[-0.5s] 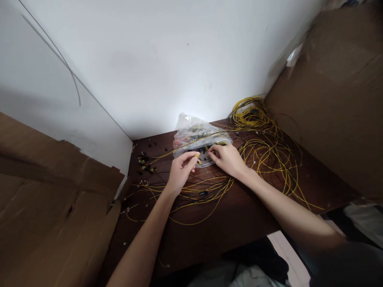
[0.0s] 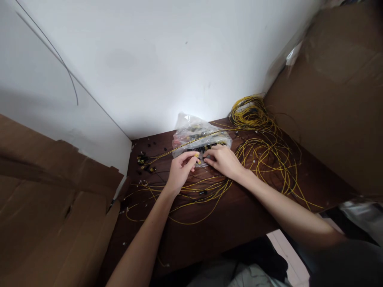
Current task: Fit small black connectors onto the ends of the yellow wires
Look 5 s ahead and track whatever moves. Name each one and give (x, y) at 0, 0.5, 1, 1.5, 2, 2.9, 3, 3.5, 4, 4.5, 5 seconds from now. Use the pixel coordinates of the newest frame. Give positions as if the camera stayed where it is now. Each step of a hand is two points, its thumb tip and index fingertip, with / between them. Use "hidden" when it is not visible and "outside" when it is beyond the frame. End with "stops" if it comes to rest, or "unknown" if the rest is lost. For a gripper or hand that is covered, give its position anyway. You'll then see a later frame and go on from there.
left hand: (198, 158)/(200, 154) (198, 158)/(200, 154) (199, 159)/(199, 155) (200, 159)/(199, 158) (200, 161)/(199, 159) (201, 163)/(200, 159) (201, 163)/(199, 158) (201, 162)/(199, 156) (201, 162)/(200, 155) stops

